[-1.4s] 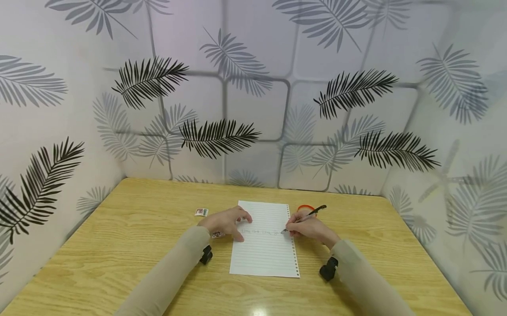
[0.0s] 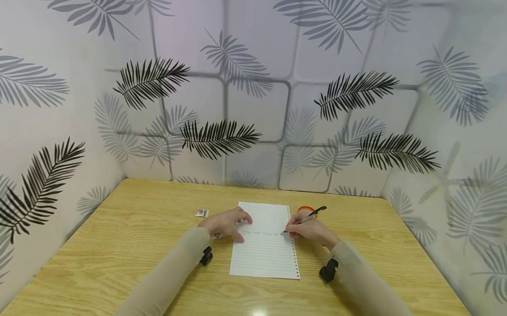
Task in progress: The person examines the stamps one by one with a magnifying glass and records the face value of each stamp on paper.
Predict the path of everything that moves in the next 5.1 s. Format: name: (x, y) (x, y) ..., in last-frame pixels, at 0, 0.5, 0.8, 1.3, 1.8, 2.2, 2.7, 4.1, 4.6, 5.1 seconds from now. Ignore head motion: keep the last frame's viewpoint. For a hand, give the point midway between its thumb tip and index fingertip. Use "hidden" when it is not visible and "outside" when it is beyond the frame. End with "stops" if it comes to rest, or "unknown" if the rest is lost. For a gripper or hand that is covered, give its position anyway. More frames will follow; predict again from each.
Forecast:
black and clear pen: (304, 219) (304, 220) (304, 220) (303, 220) (308, 217) (305, 220) (302, 232) (329, 235) stops
right hand: (286, 224) (286, 225) (287, 225) (285, 225) (286, 219) (284, 216) (289, 206) (315, 213) stops

